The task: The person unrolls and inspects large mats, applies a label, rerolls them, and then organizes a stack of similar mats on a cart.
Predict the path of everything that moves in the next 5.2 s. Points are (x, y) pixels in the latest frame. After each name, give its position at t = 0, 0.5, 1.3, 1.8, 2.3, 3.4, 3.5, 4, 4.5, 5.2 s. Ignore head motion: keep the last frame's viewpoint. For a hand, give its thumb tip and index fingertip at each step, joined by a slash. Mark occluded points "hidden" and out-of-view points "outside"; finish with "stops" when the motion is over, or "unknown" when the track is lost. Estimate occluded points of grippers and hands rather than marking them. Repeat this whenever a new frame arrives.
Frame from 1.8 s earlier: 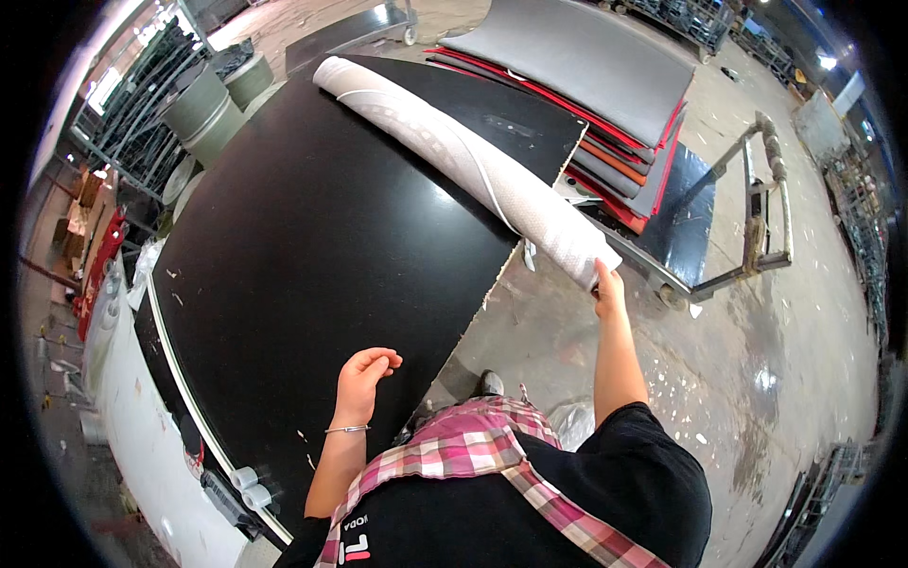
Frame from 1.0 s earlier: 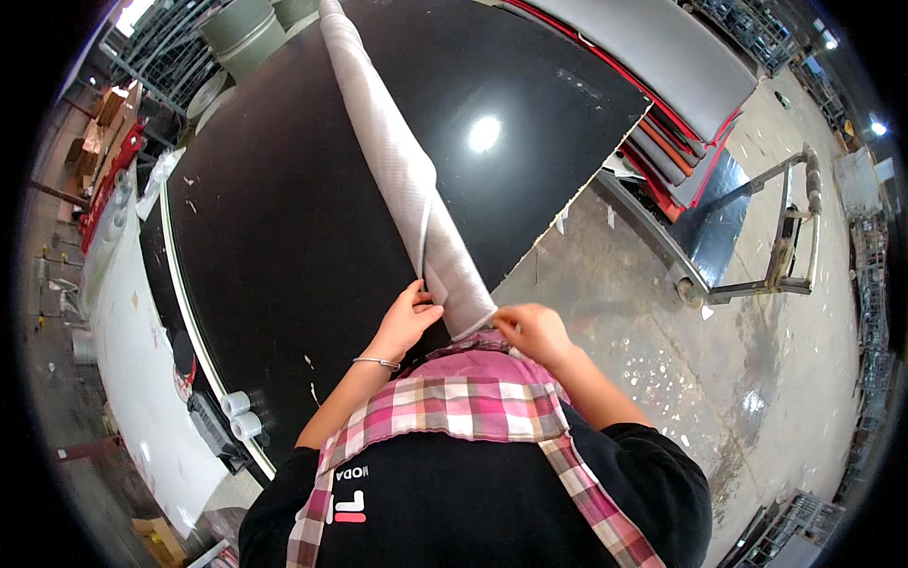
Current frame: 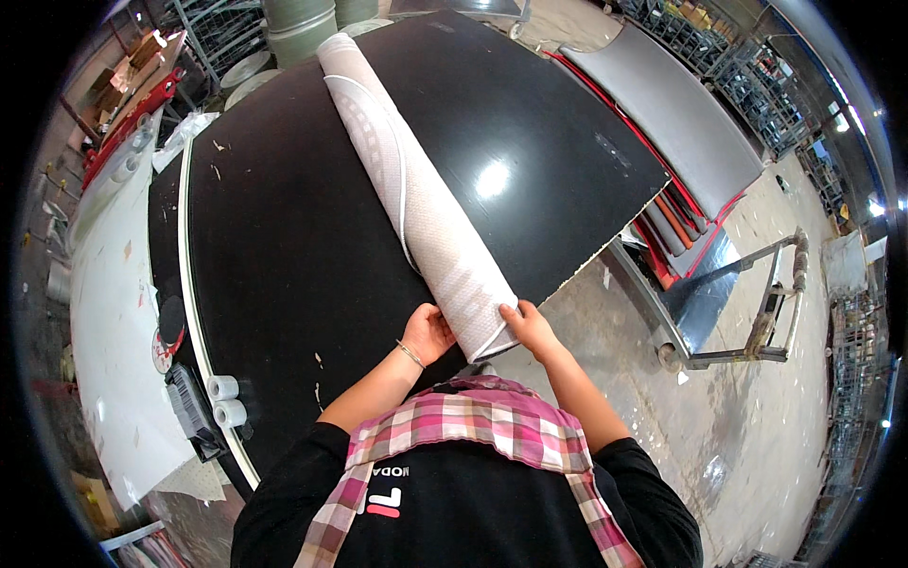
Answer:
grey round mat with pale backing: (418, 202) (401, 215) (436, 200) (436, 200) (436, 200) (447, 213) (471, 229) (456, 256) (439, 244) (429, 294)
white paper shipping label: hidden hidden (446, 277) (428, 311) (427, 279) (373, 331) (379, 328) (424, 285) (425, 289) (446, 361)
clear plastic wrap strip: hidden hidden hidden hidden hidden hidden hidden (446, 239) (445, 239) (445, 305)
left hand: (441, 307)/(455, 306) (439, 304)/(456, 306) (438, 317)/(444, 314) (380, 264)/(389, 260) (409, 277)/(432, 257) (351, 280)/(387, 327) (377, 286)/(392, 324) (425, 251)/(428, 267) (428, 259)/(430, 269) (447, 330)/(453, 343)
right hand: (500, 309)/(514, 304) (485, 322)/(481, 336) (473, 315)/(462, 309) (480, 319)/(475, 325) (478, 316)/(463, 329) (543, 356)/(546, 336) (576, 389)/(580, 366) (634, 464)/(637, 455) (509, 279)/(518, 257) (465, 305)/(466, 293)

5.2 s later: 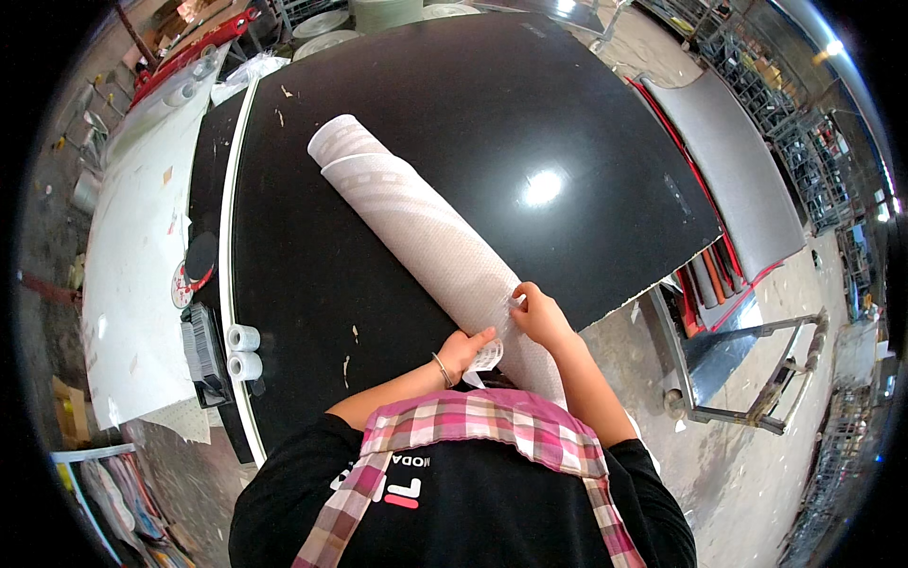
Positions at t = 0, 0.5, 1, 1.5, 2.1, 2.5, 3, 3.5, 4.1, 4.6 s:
grey round mat with pale backing: (482, 291) (499, 304) (523, 270) (588, 214) (562, 223) (578, 187) (596, 194) (557, 250) (513, 242) (570, 219)
white paper shipping label: (484, 361) (474, 360) (439, 346) (121, 492) hidden hidden hidden (460, 334) (464, 308) (441, 337)
clear plastic wrap strip: (497, 305) (507, 313) (475, 289) (351, 284) (248, 381) (293, 374) (373, 357) (396, 337) (391, 334) (386, 332)
left hand: (493, 330)/(494, 344) (485, 350)/(480, 358) (424, 291)/(432, 301) (75, 416)/(73, 415) (257, 481)/(264, 479) (265, 521)/(274, 520) (408, 425)/(393, 424) (481, 287)/(447, 270) (491, 274)/(461, 264) (457, 294)/(456, 318)
right hand: (516, 311)/(520, 299) (466, 395)/(469, 390) (588, 331)/(594, 314) (558, 316)/(585, 278) (563, 298)/(562, 290) (627, 218)/(638, 197) (591, 280)/(595, 272) (489, 327)/(496, 322) (527, 320)/(524, 297) (647, 269)/(658, 255)

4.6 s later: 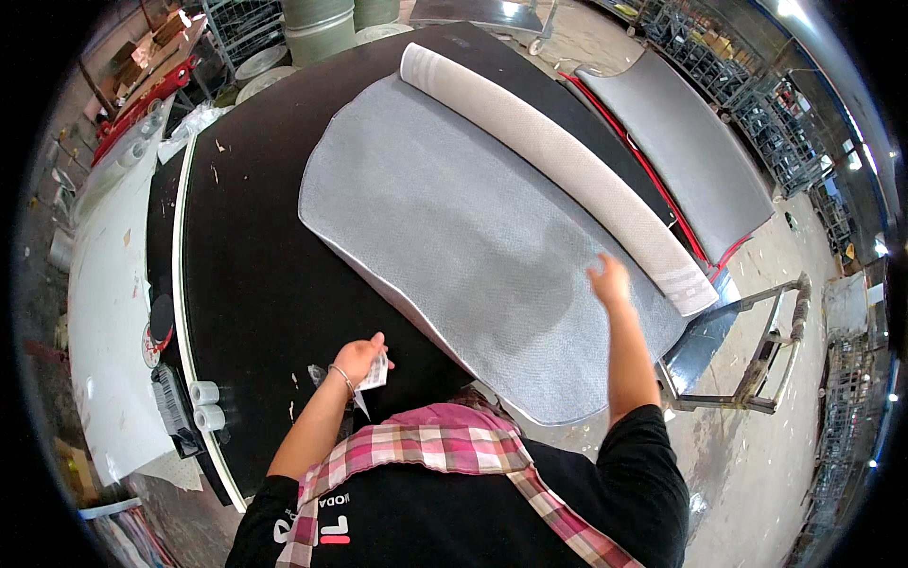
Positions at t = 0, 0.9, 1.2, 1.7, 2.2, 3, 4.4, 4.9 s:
grey round mat with pale backing: (497, 234) (438, 273) (408, 282) (407, 250) (405, 266) (399, 235) (373, 271) (374, 252)
white paper shipping label: (372, 376) (347, 413) (330, 449) (353, 470) (359, 465) (395, 358) (306, 447) (354, 426)
left hand: (380, 332)/(386, 355) (351, 367)/(350, 341) (340, 420)/(323, 376) (342, 435)/(327, 412) (362, 428)/(359, 420) (387, 311)/(386, 321) (290, 420)/(297, 420) (339, 401)/(334, 408)
right hand: (589, 272)/(600, 254) (546, 275)/(541, 273) (548, 232)/(537, 235) (554, 128)/(545, 123) (512, 236)/(514, 231) (462, 329)/(442, 312) (467, 388)/(453, 377) (502, 336)/(492, 326)

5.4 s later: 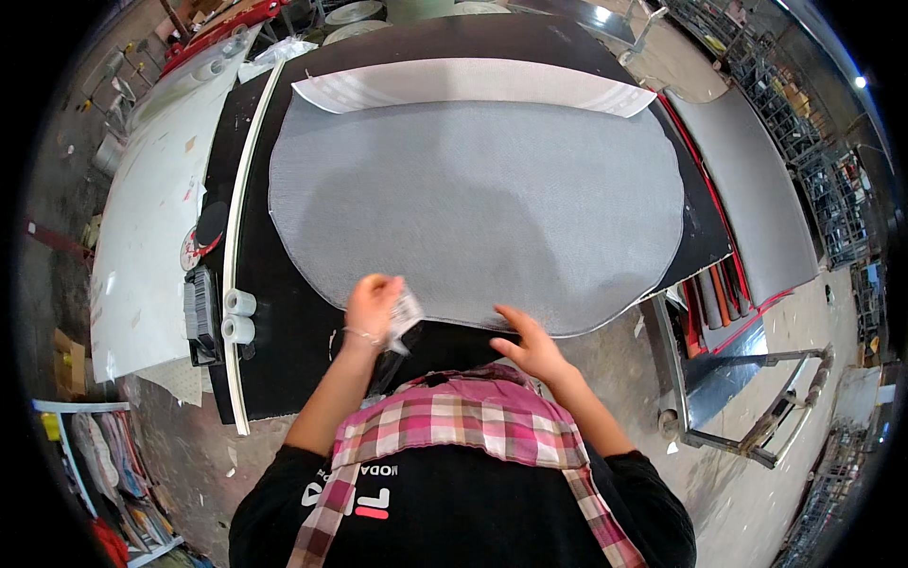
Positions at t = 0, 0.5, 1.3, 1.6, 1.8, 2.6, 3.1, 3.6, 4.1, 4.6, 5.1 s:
grey round mat with pale backing: (475, 192) (478, 193) (493, 197) (490, 191) (488, 195) (488, 195) (485, 194) (483, 188) (491, 174) (476, 165) (470, 155)
white paper shipping label: (403, 314) (488, 295) (557, 384) (537, 337) (535, 355) (546, 345) (558, 342) (564, 307) (558, 291) (558, 269) (547, 243)
left hand: (400, 281)/(397, 286) (466, 309)/(466, 315) (476, 331)/(474, 317) (479, 304)/(461, 303) (482, 310)/(470, 303) (467, 304)/(450, 297) (475, 290)/(459, 281) (470, 290)/(457, 273) (466, 270)/(465, 241) (460, 254)/(463, 221) (460, 223)/(456, 194)
right hand: (497, 346)/(503, 310) (517, 262)/(509, 265) (544, 329)/(551, 326) (529, 305)/(540, 308) (531, 313)/(538, 315) (523, 306)/(537, 303) (530, 303)/(539, 286) (532, 281)/(544, 270) (532, 272)/(540, 248) (536, 255)/(544, 230) (525, 230)/(536, 200)

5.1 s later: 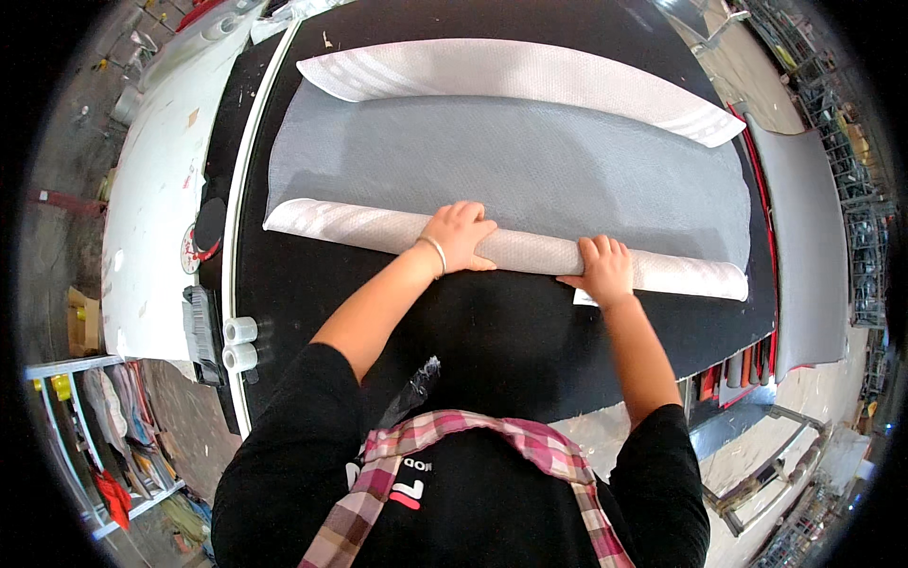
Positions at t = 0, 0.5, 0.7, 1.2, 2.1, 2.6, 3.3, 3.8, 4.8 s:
grey round mat with pale backing: (511, 170) (541, 152) (547, 152) (574, 140) (533, 215) (526, 323) (528, 307) (503, 294) (530, 265)
white paper shipping label: (585, 297) (578, 266) (589, 258) (554, 220) (553, 338) (549, 400) (556, 365) (573, 339) (581, 340)
left hand: (488, 262)/(488, 223) (492, 228)/(484, 198) (491, 222)/(489, 186) (482, 194)/(491, 153) (473, 283)/(483, 248) (474, 379)/(493, 348) (486, 353)/(507, 318) (490, 359)/(510, 318) (495, 319)/(514, 271)
right hand: (563, 276)/(582, 242) (560, 241)/(578, 212) (561, 240)/(574, 206) (541, 210)/(555, 166) (539, 293)/(545, 262) (521, 396)/(528, 355) (518, 348)/(532, 303) (542, 309)/(534, 294) (537, 327)/(542, 273)

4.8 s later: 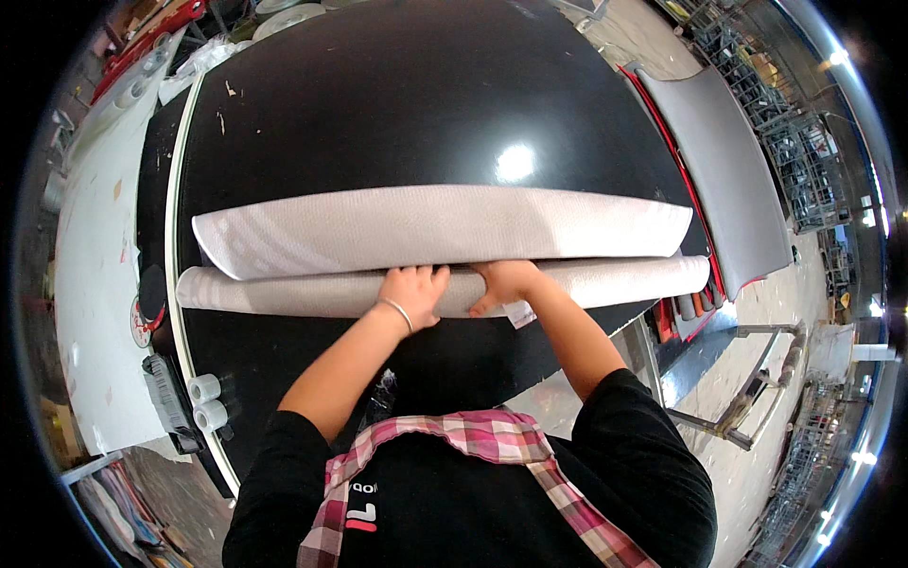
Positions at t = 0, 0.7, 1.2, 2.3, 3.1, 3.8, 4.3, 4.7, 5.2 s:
grey round mat with pale backing: (451, 258) (454, 267) (427, 312) (385, 302) (390, 281) (391, 290) (408, 276) (400, 281) (387, 284)
white paper shipping label: (519, 314) (513, 324) (509, 373) (427, 285) (430, 280) (216, 272) (229, 273) (225, 277) (207, 282)
left hand: (433, 317)/(437, 267) (433, 321)/(438, 280) (447, 357)/(442, 327) (410, 268)/(406, 262) (418, 263)/(419, 267) (209, 271)/(205, 274) (223, 273)/(222, 272) (219, 289)/(212, 286) (418, 333)/(423, 301)
right hand: (474, 313)/(465, 263) (477, 321)/(464, 278) (469, 361)/(470, 310) (454, 282)/(462, 245) (500, 288)/(505, 275) (510, 285)/(512, 272) (535, 280)/(539, 274) (529, 279)/(537, 276) (488, 266)/(500, 251)

